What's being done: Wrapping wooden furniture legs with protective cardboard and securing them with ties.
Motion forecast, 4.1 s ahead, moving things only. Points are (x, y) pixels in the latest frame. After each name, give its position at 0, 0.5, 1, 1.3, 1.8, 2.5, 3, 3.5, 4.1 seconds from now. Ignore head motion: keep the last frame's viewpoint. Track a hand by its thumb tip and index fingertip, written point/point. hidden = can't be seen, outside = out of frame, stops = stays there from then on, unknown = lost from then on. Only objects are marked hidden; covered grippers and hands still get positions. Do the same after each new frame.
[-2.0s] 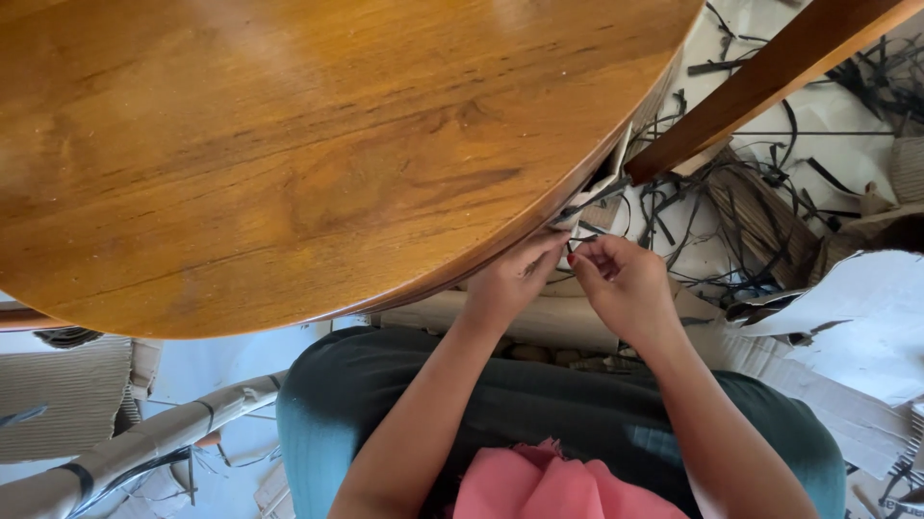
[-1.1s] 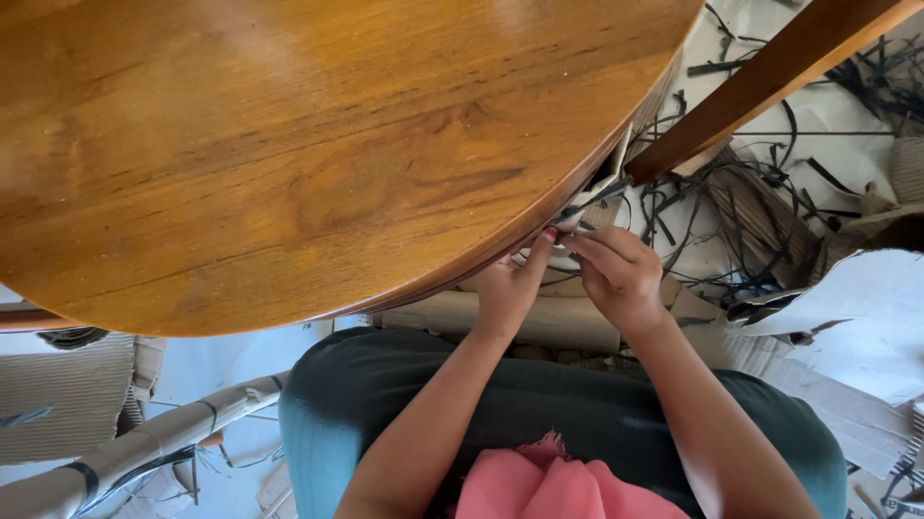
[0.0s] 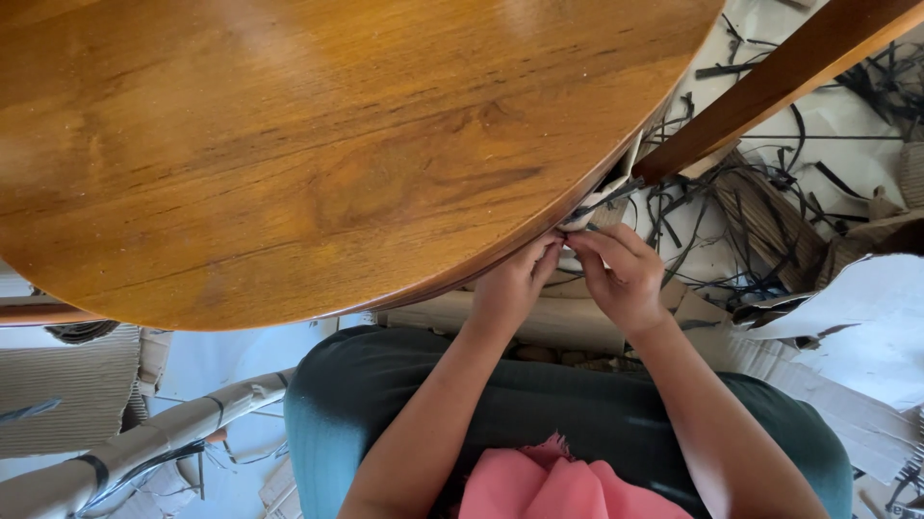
rolled cardboard strip: (549, 321) (549, 321) (549, 321) (549, 321) (549, 321) (549, 321) (480, 348) (492, 338) (509, 315)
left hand: (558, 240)/(558, 233) (558, 247)/(558, 238) (563, 246)/(552, 234) (565, 254)/(549, 232) (567, 250)/(552, 240) (550, 283)/(547, 271) (544, 358)/(545, 338) (540, 360)/(542, 350) (629, 326)/(617, 281)
right hand: (574, 240)/(567, 238) (574, 243)/(564, 235) (572, 237)/(567, 241) (566, 240)/(568, 240) (561, 244)/(561, 244) (600, 287)/(597, 266) (582, 336)/(585, 317) (660, 322)/(668, 311) (629, 279)/(629, 272)

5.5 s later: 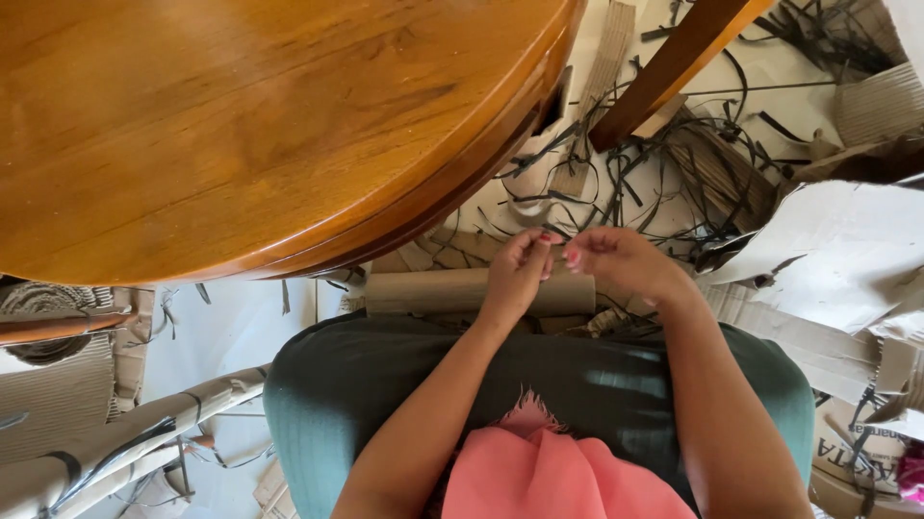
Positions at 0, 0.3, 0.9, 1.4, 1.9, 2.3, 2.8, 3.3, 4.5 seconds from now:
black plastic tie: (559, 242) (563, 243) (569, 206) (569, 139) (537, 185) (535, 223) (538, 244) (535, 262) (523, 249)
left hand: (545, 238)/(557, 239) (559, 245)/(565, 248) (497, 228)/(499, 244) (486, 269)/(452, 253) (485, 201)/(486, 220) (494, 253)/(503, 253) (533, 265)/(531, 266) (533, 266)/(560, 255) (510, 235)/(501, 225)
right hand: (558, 259)/(559, 255) (562, 236)/(568, 209) (635, 193)/(636, 193) (659, 136)/(652, 137) (564, 176)/(562, 183) (557, 203)/(554, 201) (551, 273)/(550, 274) (551, 287)/(541, 290) (539, 269)/(530, 264)

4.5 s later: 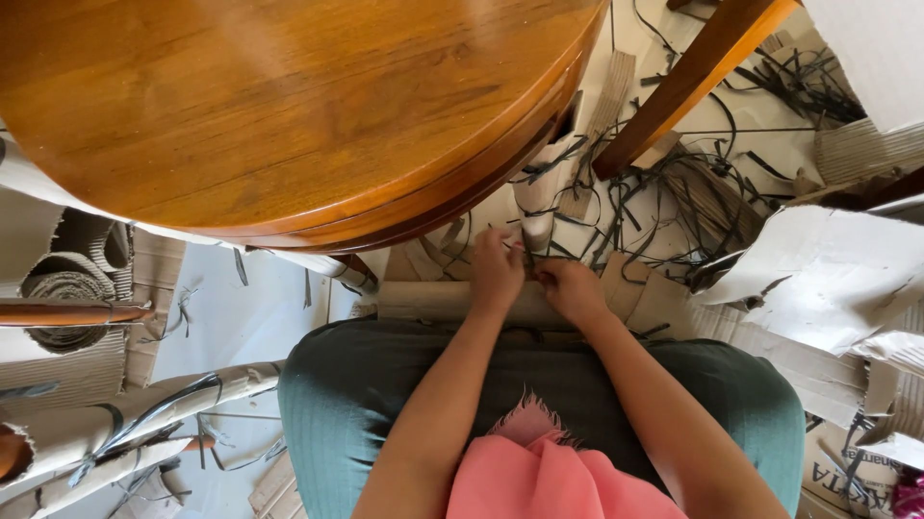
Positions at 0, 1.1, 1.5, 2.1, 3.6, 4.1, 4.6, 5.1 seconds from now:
black plastic tie: (528, 259) (539, 238) (544, 233) (556, 235) (550, 245) stops
left hand: (517, 245)/(509, 236) (481, 239)/(474, 230) (518, 232)/(525, 241) (544, 244)/(542, 237) (550, 236)/(543, 238) stops
right hand: (543, 279)/(534, 274) (578, 224)/(574, 225) (578, 220)/(576, 222) (579, 232)/(578, 232) (549, 252)/(553, 246) (562, 233)/(561, 234) (544, 257)/(542, 255) (545, 253)/(549, 245)

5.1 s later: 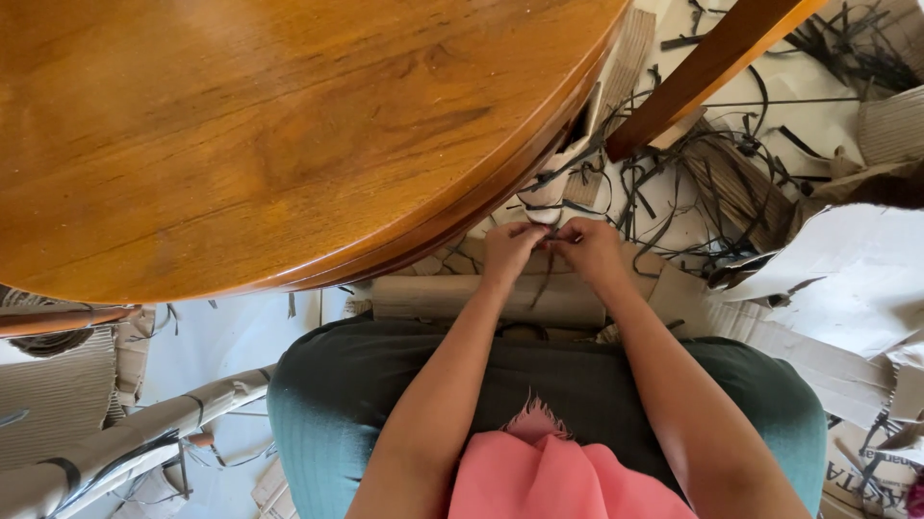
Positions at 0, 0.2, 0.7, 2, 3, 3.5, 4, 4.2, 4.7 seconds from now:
rolled cardboard strip: (485, 298) (485, 298) (485, 298) (485, 298) (485, 298) (483, 315) (592, 372) (622, 431) (697, 327)
left hand: (552, 228)/(546, 227) (542, 232)/(541, 232) (542, 236)/(539, 237) (543, 239)/(547, 234) (507, 287)/(515, 261) (516, 349)/(528, 311) (539, 428)/(556, 387) (592, 468)/(583, 403) (611, 355)/(616, 293)
right hand: (552, 245)/(556, 236) (545, 243)/(557, 235) (551, 243)/(548, 236) (557, 235)/(550, 240) (595, 273)/(603, 254) (573, 331)/(579, 304) (682, 412)/(717, 385) (679, 501)/(667, 471) (794, 380)/(821, 365)

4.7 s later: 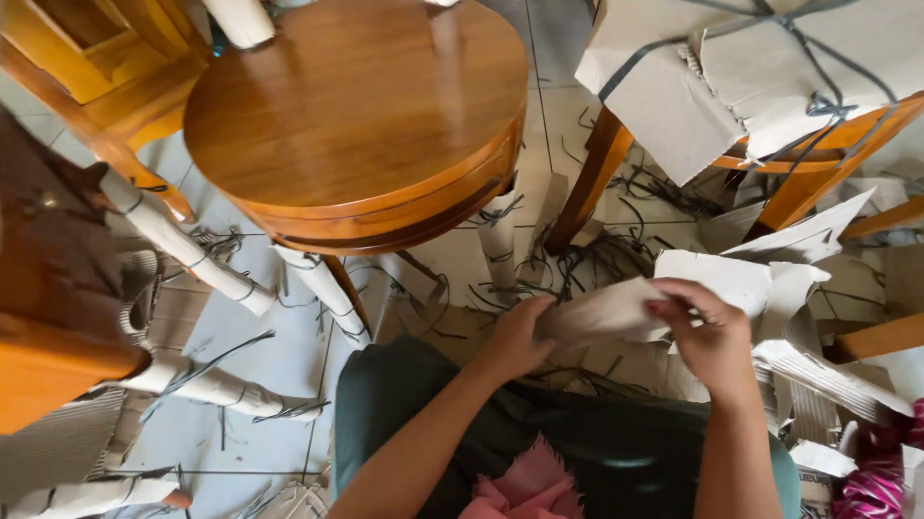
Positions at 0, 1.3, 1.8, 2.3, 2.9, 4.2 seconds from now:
round wooden chair with wrapped legs: (358, 127) (414, 159) (401, 176) (370, 156) (344, 165) (309, 118)
rolled cardboard strip: (603, 313) (512, 320) (512, 320) (512, 320) (512, 320) (517, 311)
left hand: (554, 340)/(552, 297) (362, 306)/(302, 296) (328, 258)/(291, 255) (285, 237)/(241, 226) (351, 243)/(271, 236) (528, 323)/(530, 322)
right hand: (643, 305)/(645, 283) (492, 265)/(498, 252) (476, 264)/(491, 242) (429, 250)/(448, 216) (415, 245)/(435, 211) (587, 334)/(589, 313)

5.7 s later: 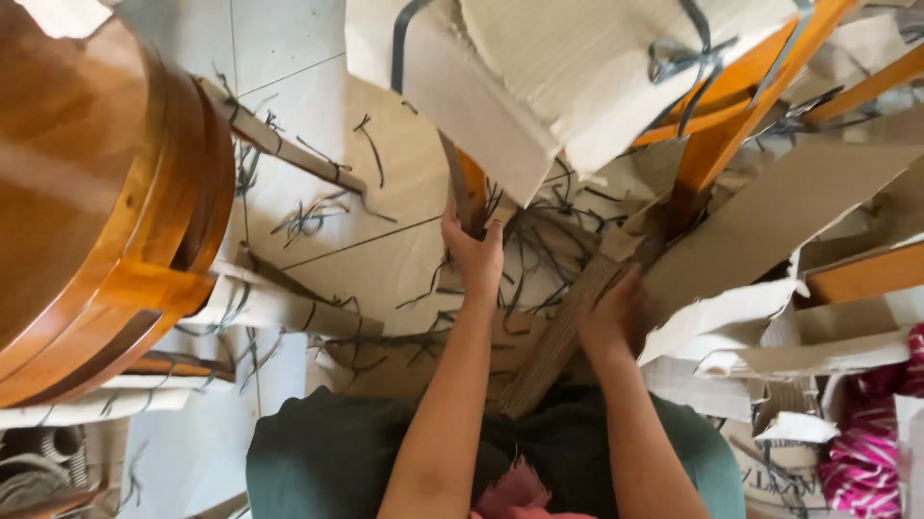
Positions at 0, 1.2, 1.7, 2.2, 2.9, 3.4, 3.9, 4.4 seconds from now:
rolled cardboard strip: (566, 329) (566, 329) (566, 329) (566, 329) (566, 329) (566, 329) (559, 331) (539, 353)
wooden chair with cardboard-covered seat: (577, 79) (626, 127) (598, 155) (577, 205) (532, 224) stops
large folded cardboard sheet: (758, 238) (758, 311) (758, 311) (758, 311) (788, 310) (803, 318) (795, 309) (795, 309)
left hand: (497, 221)/(449, 206) (517, 270)/(505, 248) (493, 311)/(482, 288) (492, 324)/(479, 287) (523, 468)/(537, 433) (561, 518)/(583, 483) (537, 428)/(547, 398) (550, 398)/(513, 353)
right hand: (587, 300)/(640, 267) (499, 298)/(503, 269) (489, 335)/(488, 307) (527, 369)/(534, 359) (651, 420)/(701, 392) (643, 427)/(660, 407) (614, 394)/(609, 379) (559, 388)/(568, 369)

